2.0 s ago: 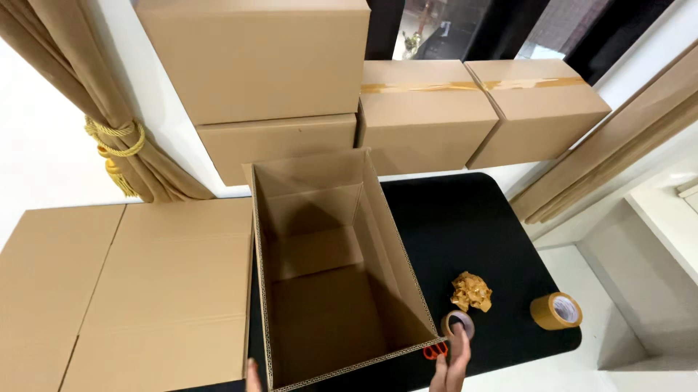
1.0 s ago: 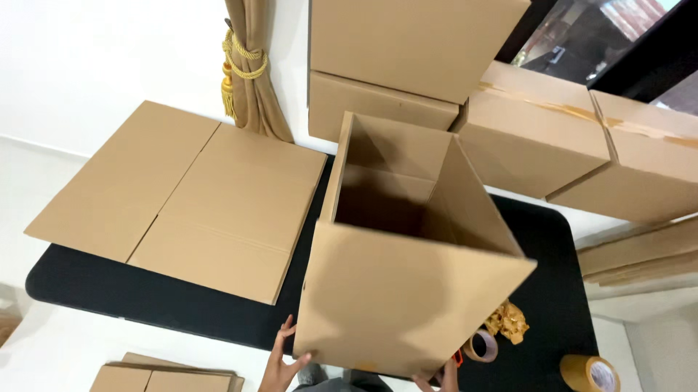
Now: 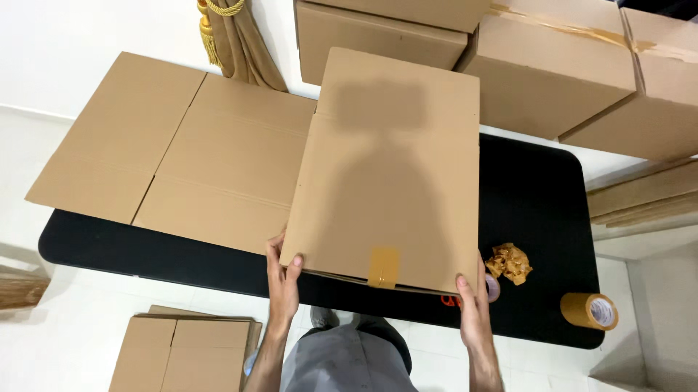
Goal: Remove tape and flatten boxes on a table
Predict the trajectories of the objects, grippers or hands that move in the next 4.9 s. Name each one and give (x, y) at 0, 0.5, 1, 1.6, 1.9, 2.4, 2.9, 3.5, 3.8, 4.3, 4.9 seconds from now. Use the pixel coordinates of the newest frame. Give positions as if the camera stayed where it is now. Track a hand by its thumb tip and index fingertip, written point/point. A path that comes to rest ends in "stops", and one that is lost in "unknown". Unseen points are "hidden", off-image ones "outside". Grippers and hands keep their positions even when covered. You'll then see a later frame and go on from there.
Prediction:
cardboard box: (387, 174) (390, 169) (386, 169) (383, 163) (383, 166) (384, 163) (381, 164) (381, 156) (387, 154) (391, 155) (393, 149)
left hand: (299, 258)/(291, 236) (326, 268)/(292, 237) (358, 232)/(359, 226) (347, 236)/(355, 225) (349, 234)/(355, 223) (350, 232)/(355, 221) (349, 232)/(354, 221) (353, 228)/(353, 220) (361, 264)/(372, 241) (367, 256)/(377, 239) (388, 254)/(381, 240)
right hand: (462, 278)/(478, 253) (448, 268)/(451, 251) (392, 252)/(399, 237) (390, 252)/(392, 249) (387, 251)/(389, 245) (390, 245)/(389, 246) (386, 247)/(385, 247) (396, 256)/(393, 255) (368, 274)/(395, 236) (365, 281)/(370, 280) (371, 278)/(375, 279)

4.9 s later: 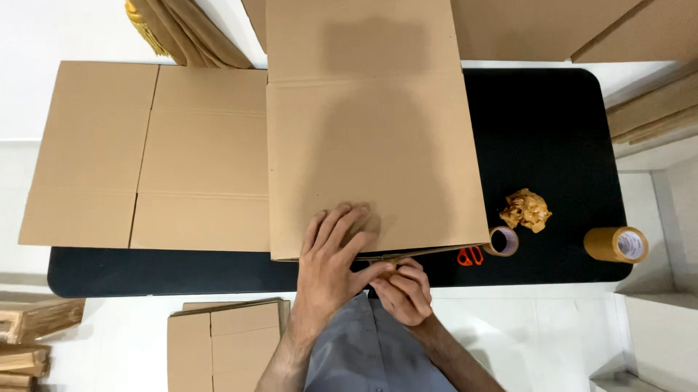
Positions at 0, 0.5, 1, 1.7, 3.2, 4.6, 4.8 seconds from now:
cardboard box: (371, 131) (370, 131) (367, 131) (367, 127) (377, 158) (387, 135) (393, 147)
strip of brown packing tape: (382, 264) (384, 266) (384, 265) (414, 261) (394, 239) (395, 91) (398, 101)
left hand: (386, 254)/(375, 240) (388, 256)/(373, 240) (390, 250)/(372, 237) (397, 256)/(380, 207) (320, 230)/(268, 213) (327, 54)/(257, 31) (330, 62)/(264, 43)
right hand: (373, 274)/(378, 277) (375, 280)/(376, 280) (377, 278)/(378, 280) (413, 269)/(414, 264) (430, 242)/(479, 204) (448, 35)/(500, 31) (449, 54)/(499, 50)

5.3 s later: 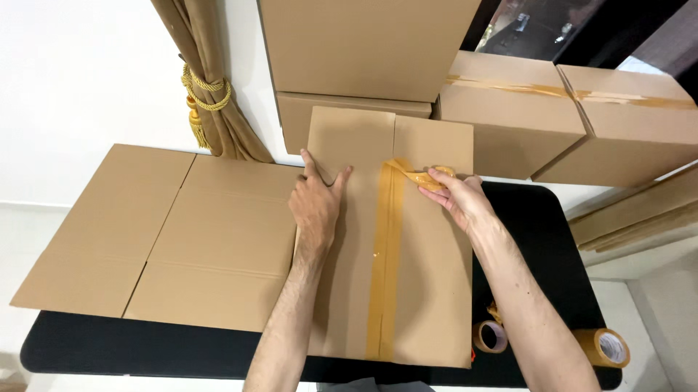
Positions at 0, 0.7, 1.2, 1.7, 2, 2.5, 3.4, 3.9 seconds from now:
strip of brown packing tape: (395, 201) (394, 203) (389, 206) (385, 213) (384, 213) (387, 206) (386, 223) (385, 221)
left hand: (349, 168)/(304, 157) (348, 172)/(306, 161) (343, 184)/(320, 168) (367, 190)/(368, 173) (366, 189)/(367, 171) (366, 192)/(367, 176) (388, 202)/(384, 187) (376, 203)/(383, 194)
right hand: (429, 172)/(455, 173) (424, 172)/(439, 177) (399, 169)/(412, 155) (394, 165)/(386, 154) (397, 167)/(393, 145) (379, 179)/(388, 168) (392, 202)/(383, 191) (387, 199)/(393, 181)

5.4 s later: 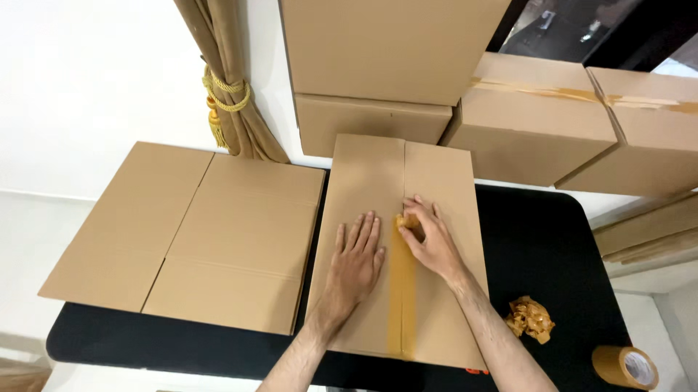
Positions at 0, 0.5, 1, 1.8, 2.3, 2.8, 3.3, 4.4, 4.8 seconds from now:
cardboard box: (400, 250) (397, 244) (399, 242) (397, 241) (398, 238) (395, 242) (397, 242) (398, 244) (401, 233)
strip of brown packing tape: (405, 245) (400, 270) (403, 267) (400, 301) (399, 305) (399, 307) (393, 362) (382, 381) (502, 380)
left hand: (383, 247)/(379, 220) (380, 244)/(376, 218) (380, 243)/(377, 216) (379, 243)/(372, 213) (379, 243)/(372, 213) (376, 296)/(377, 265) (373, 298)/(377, 263) (375, 292)/(374, 266) (404, 369)/(405, 359)
right hand: (399, 229)/(400, 218) (402, 261)/(395, 252) (398, 256)/(400, 236) (396, 307)/(391, 272) (397, 314)/(415, 267) (397, 316)/(395, 292) (386, 378)/(392, 358) (418, 385)/(411, 370) outside/(526, 383)

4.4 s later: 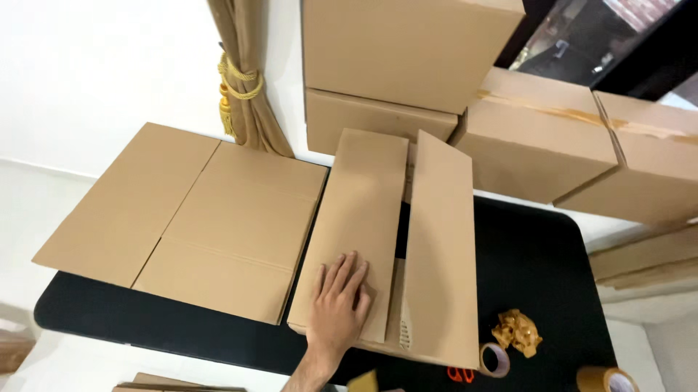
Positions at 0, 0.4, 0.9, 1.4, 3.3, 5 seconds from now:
cardboard box: (393, 248) (397, 238) (397, 238) (397, 238) (397, 238) (410, 241)
strip of brown packing tape: (363, 382) outside outside (528, 391) hidden hidden
left hand: (365, 291)/(367, 266) (386, 370)/(388, 361) outside outside (535, 354)/(507, 336) (392, 297)/(406, 297)
right hand: (399, 390)/(393, 375) outside outside outside/(529, 380) (517, 305)/(505, 291) (445, 301)/(426, 288)

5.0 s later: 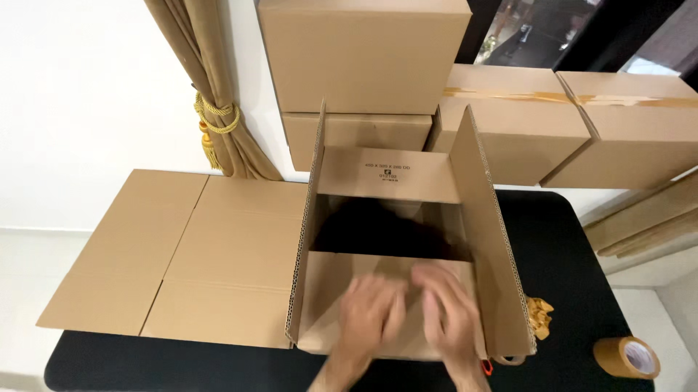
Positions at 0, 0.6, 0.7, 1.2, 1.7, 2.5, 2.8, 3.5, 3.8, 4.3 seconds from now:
cardboard box: (398, 245) (404, 255) (406, 255) (406, 240) (404, 242) (405, 225) (401, 230) (399, 240) (400, 247) (411, 265)
left hand: (387, 302)/(402, 300) (374, 224)/(365, 205) (373, 221)/(362, 201) (365, 195)/(363, 183) (369, 196)/(360, 165) (375, 220)/(367, 234) (365, 244)/(357, 262) (365, 344)/(363, 333) (294, 261)/(284, 223) (342, 360)/(344, 291)
right hand: (439, 298)/(420, 288) (382, 226)/(391, 204) (384, 224)/(393, 200) (398, 191)/(398, 184) (402, 160)/(399, 152) (382, 235)/(389, 234) (403, 255)/(407, 265) (451, 344)/(441, 329) (500, 377)/(526, 362) (474, 329)/(494, 284)

